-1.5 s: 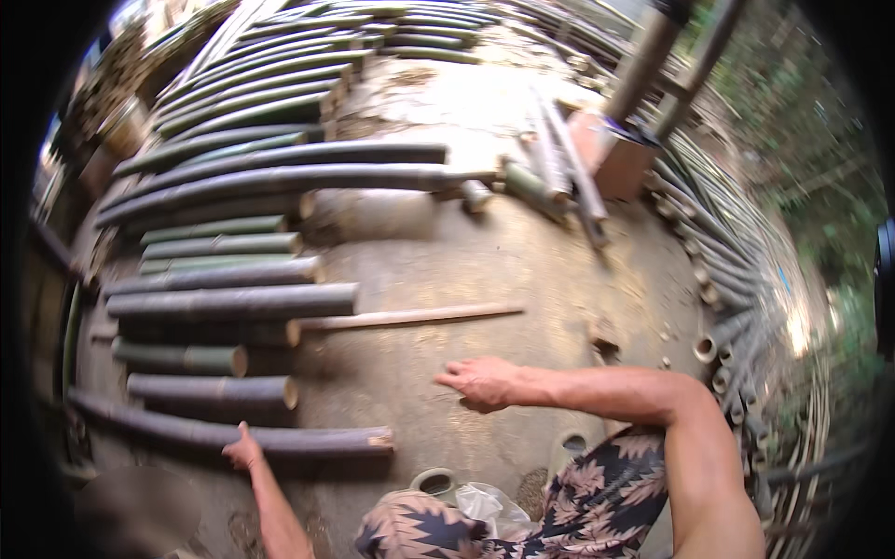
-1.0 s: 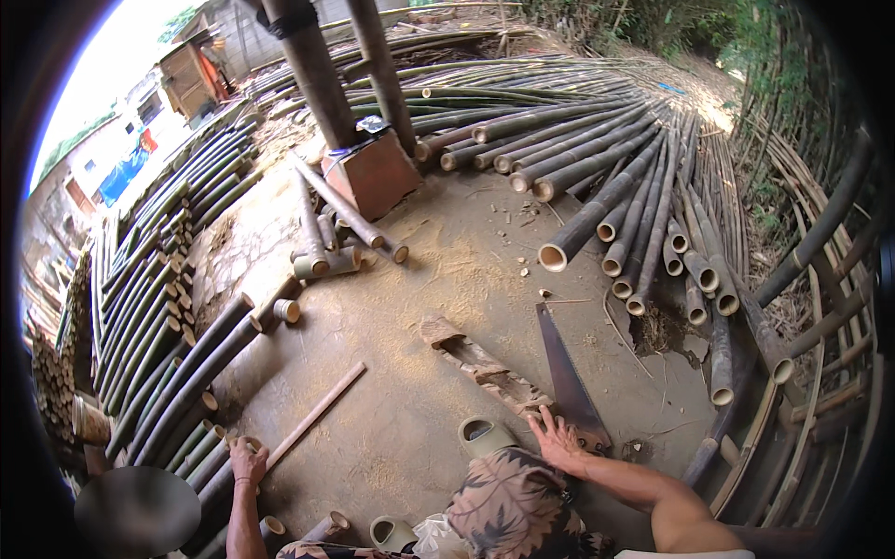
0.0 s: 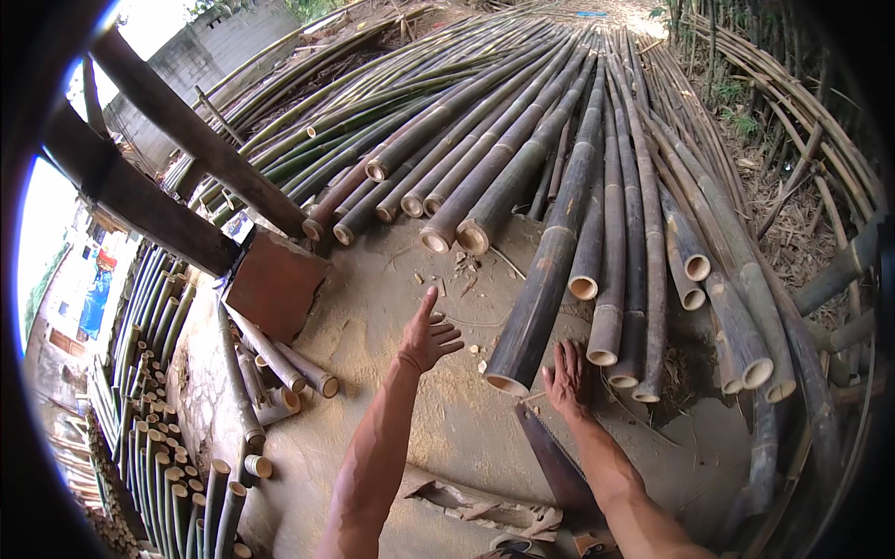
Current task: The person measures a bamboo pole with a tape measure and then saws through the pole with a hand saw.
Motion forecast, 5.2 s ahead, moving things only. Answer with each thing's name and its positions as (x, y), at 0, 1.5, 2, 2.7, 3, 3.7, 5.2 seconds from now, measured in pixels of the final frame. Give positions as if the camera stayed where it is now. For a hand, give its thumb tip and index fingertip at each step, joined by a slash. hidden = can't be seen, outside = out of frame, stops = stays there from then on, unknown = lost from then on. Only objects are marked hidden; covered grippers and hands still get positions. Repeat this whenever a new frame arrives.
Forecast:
long dark bamboo pole: (524, 165) (544, 160) (503, 222) (441, 371) (427, 402) outside hidden
left hand: (432, 290)/(439, 320) (521, 208)/(530, 228) (457, 334)/(458, 350) (395, 499)/(382, 455) (383, 512)/(386, 494) unknown
right hand: (544, 368)/(558, 344) (551, 348)/(558, 320) (550, 365)/(555, 334) (499, 433)/(514, 415) (404, 428)/(403, 414) unknown

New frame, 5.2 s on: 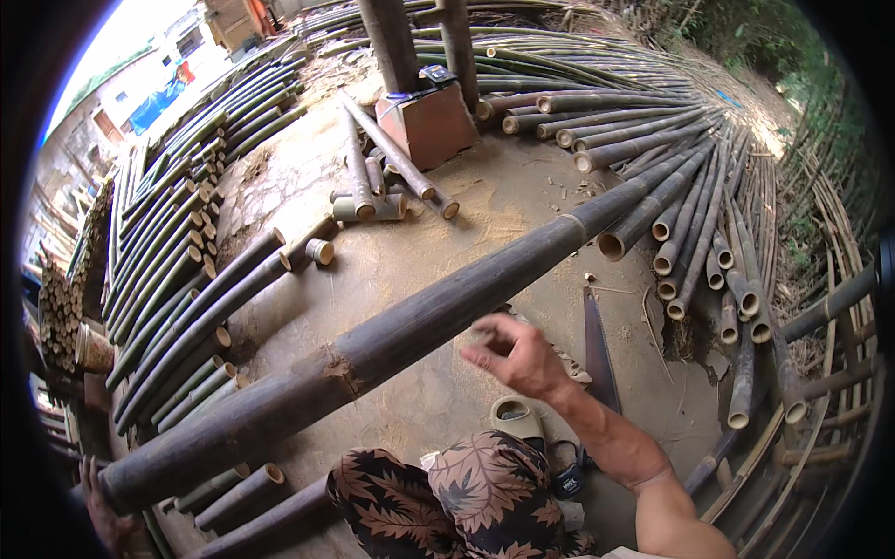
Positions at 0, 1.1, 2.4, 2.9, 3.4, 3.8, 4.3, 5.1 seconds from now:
long dark bamboo pole: hidden (446, 310) (229, 490) (229, 490) (229, 490) (229, 490) (229, 490) (476, 302)
thin wooden measuring stick: hidden (326, 363) (308, 421) (296, 491) outside outside outside (356, 348)
right hand: (448, 365)/(459, 338) (548, 244)/(545, 257) (375, 383)/(365, 369) (403, 445)/(410, 432) (457, 462)/(459, 436) (444, 476)/(426, 453) (506, 428)/(502, 410) (590, 430)/(605, 405)

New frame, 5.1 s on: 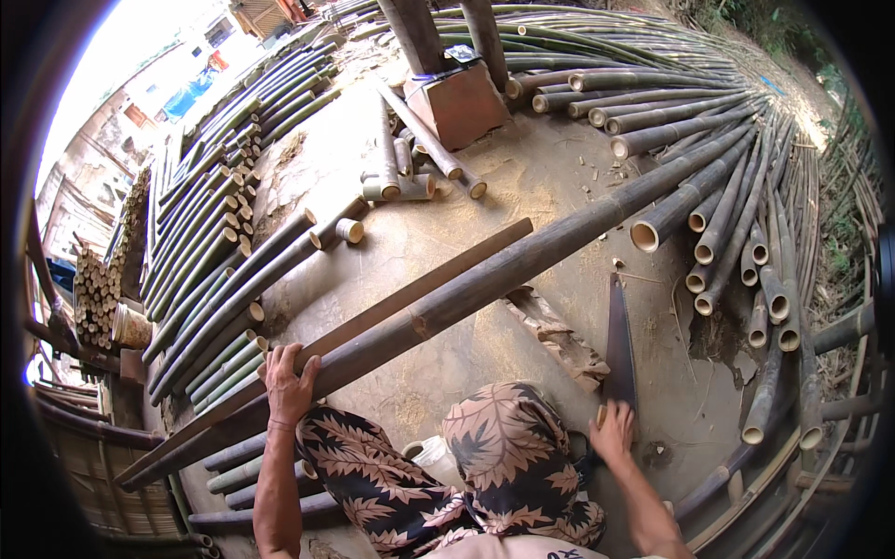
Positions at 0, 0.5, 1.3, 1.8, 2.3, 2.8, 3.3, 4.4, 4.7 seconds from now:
long dark bamboo pole: (482, 284) (481, 289) (495, 284) (544, 262) (525, 269) (526, 271) (529, 267) (507, 270) (520, 266)
hand saw: (620, 356) (629, 375) (528, 292) (581, 285) (607, 293) (569, 347) (528, 291) (562, 362) (522, 281)
thin wooden measuring stick: (357, 324) (363, 326) (370, 322) (374, 301) (389, 313) stops
left hand: (317, 361)/(300, 348) (327, 361)/(307, 346) (335, 358)/(315, 343) (321, 336)/(306, 330) (483, 269)/(460, 284) (499, 277)/(455, 285) (505, 276)/(460, 288) (475, 317)/(458, 288) (482, 306)/(466, 277)
right hand: (592, 423)/(611, 398) (610, 444)/(633, 419) (561, 361)/(568, 332) (608, 400)/(620, 354) (638, 419)/(653, 373) (613, 434)/(617, 399) (565, 368)/(569, 332) (597, 435)/(602, 406) (555, 350)/(560, 314)

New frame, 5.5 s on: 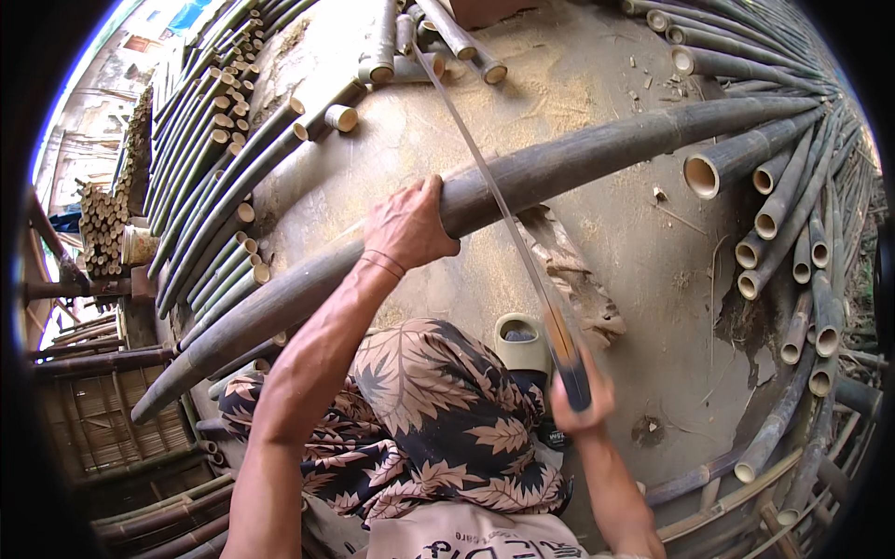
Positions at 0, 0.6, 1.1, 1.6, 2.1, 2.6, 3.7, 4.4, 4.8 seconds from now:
long dark bamboo pole: (496, 186) (492, 169) (478, 174) (472, 179) (462, 182) (396, 222) (501, 162) (491, 150) (503, 145)
hand saw: (524, 259) (499, 195) (511, 243) (539, 325) (537, 320) (468, 174) (505, 192) (541, 310) (509, 230)
left hand: (446, 234)/(431, 186) (443, 227)/(428, 179) (437, 234)/(424, 184) (431, 230)/(417, 178) (433, 233)/(421, 184) (193, 304)/(193, 327) (197, 324)/(209, 312) (202, 331)/(214, 320) (209, 319)/(221, 310)
right hand: (563, 379)/(579, 336) (542, 325)/(557, 276) (550, 360)/(565, 316) (570, 433)/(587, 396) (568, 427)/(586, 388) (500, 288)/(510, 235) (546, 302)/(557, 259) (574, 425)/(588, 388) (549, 334)/(563, 292)

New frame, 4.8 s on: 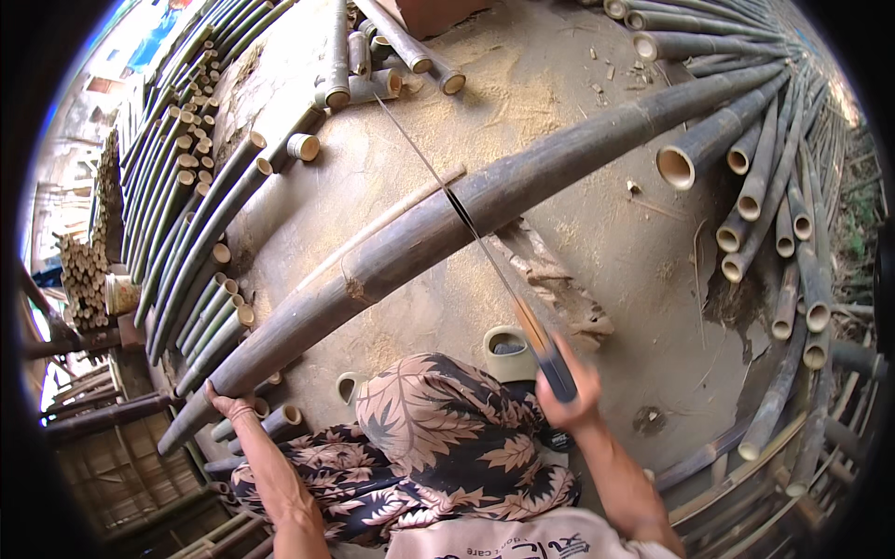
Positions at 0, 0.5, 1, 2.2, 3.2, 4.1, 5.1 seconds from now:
long dark bamboo pole: (489, 193) (485, 199) (507, 184) (510, 291) (510, 291) (618, 112) (555, 174)
hand saw: (501, 277) (513, 276) (521, 265) (476, 244) (488, 258) (488, 258) (491, 250)
cut gray bamboo section: hidden hidden hidden (266, 461) (253, 493) hidden hidden
left hand: (205, 377)/(214, 365) (220, 368)/(230, 357) (232, 359)/(244, 351) (263, 449)/(272, 439) (278, 462)/(296, 479) (520, 214)/(492, 147) (259, 431)/(235, 353)
right hand: (549, 374)/(559, 334) (546, 377)/(553, 338) (537, 370)/(544, 327) (432, 455)/(403, 405) (328, 486)/(294, 471) (570, 403)/(594, 375) (518, 329)/(512, 304)

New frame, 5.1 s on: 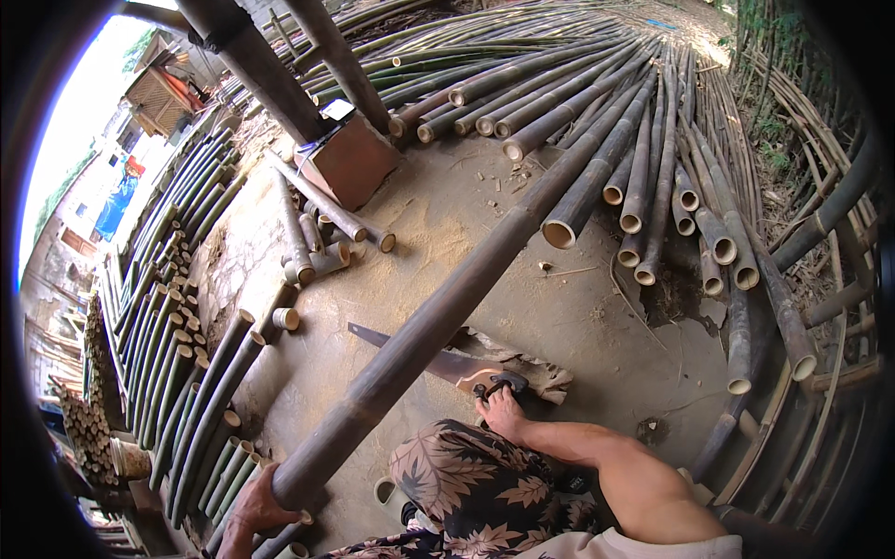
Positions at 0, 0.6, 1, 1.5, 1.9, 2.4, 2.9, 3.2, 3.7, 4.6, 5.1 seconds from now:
long dark bamboo pole: (461, 293) (399, 336) (412, 305) (439, 269) (394, 340) (361, 386) (418, 302) (440, 287) (464, 276) stops
hand saw: (454, 368) (496, 392) (584, 454) (632, 399) (644, 429) (548, 318) (532, 310) (535, 329) (544, 357) (492, 323) (523, 347)
left hand: (303, 519)/(276, 466) (257, 515)/(222, 465) (418, 331)/(386, 295) (448, 286)/(431, 259) (393, 374)/(379, 339) (352, 428)/(333, 394) (407, 349)/(383, 311) (433, 287)/(399, 323) (452, 282)/(414, 316) (446, 329)/(416, 310) (442, 321)/(417, 306)
right hand: (490, 414)/(480, 398) (546, 453)/(530, 425) (592, 558)/(621, 521) (617, 515)/(651, 478) (630, 534)/(653, 503) (551, 471)/(578, 413) (596, 383)/(593, 343) (619, 383)/(605, 341) (641, 390)/(624, 353) (573, 358)/(562, 322) (594, 370)/(588, 342)

